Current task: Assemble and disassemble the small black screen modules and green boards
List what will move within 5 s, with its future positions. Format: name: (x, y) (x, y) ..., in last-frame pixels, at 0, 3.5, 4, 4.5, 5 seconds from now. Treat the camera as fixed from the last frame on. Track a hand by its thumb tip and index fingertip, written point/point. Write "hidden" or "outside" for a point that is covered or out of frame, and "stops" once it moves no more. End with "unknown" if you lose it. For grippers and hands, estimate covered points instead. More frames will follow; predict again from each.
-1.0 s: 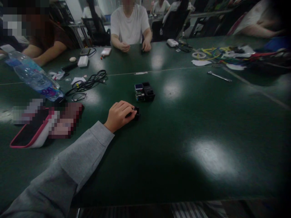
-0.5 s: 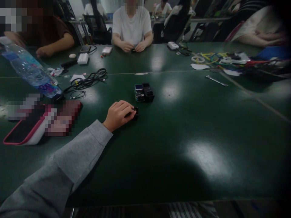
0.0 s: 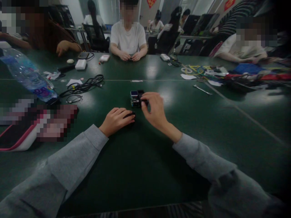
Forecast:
black module casing: (142, 98) hidden hidden hidden (136, 110)
black module casing: (129, 115) hidden (114, 101) (117, 101) (124, 104)

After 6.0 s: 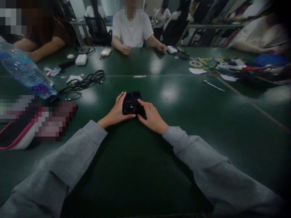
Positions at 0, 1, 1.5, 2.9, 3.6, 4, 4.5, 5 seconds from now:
right hand: (139, 115)/(138, 100) (139, 115)/(138, 100) (139, 115)/(138, 100) (139, 115)/(138, 100) (140, 115)/(138, 107) (140, 115)/(137, 109) stops

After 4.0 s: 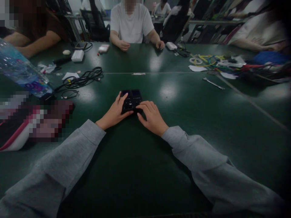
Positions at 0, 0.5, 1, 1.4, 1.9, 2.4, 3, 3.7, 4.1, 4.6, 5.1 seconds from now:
black module casing: (137, 101) (137, 101) (138, 102) (138, 102) (140, 101) (142, 102) (148, 99) (148, 100) (147, 100) (149, 102) (149, 103)
black module casing: (127, 102) (127, 102) (127, 102) (127, 102) (127, 103) (127, 103) (120, 100) stops
left hand: (133, 114)/(128, 93) (132, 114)/(128, 93) (132, 113)/(128, 93) (133, 113)/(128, 94) (134, 115)/(130, 96) (131, 114)/(130, 97) (116, 106)/(118, 97) (120, 109)/(120, 96) stops
right hand: (139, 114)/(136, 108) (139, 114)/(136, 108) (139, 114)/(136, 109) (137, 114)/(137, 109) (141, 110)/(143, 108) (142, 111)/(143, 101) (150, 105)/(153, 94) (151, 108)/(151, 95) (150, 108)/(149, 94) (151, 109)/(149, 96) (152, 110)/(149, 97)

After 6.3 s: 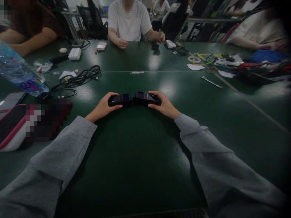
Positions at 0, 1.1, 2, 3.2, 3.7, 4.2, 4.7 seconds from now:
black module casing: (147, 99) (155, 94) (156, 94) (155, 93) (164, 82) (138, 96) (138, 96)
black module casing: (120, 100) (118, 95) (120, 95) (111, 96) stops
left hand: (121, 107)/(118, 96) (121, 104)/(117, 94) (123, 108)/(121, 101) (112, 107)/(112, 100) (112, 107)/(113, 101) (113, 107)/(113, 101) (117, 110)/(121, 101)
right hand: (149, 106)/(149, 93) (154, 101)/(158, 87) (156, 101)/(159, 93) (156, 102)/(157, 90) (160, 96)/(166, 82) (137, 102)/(140, 93) (136, 105)/(136, 94)

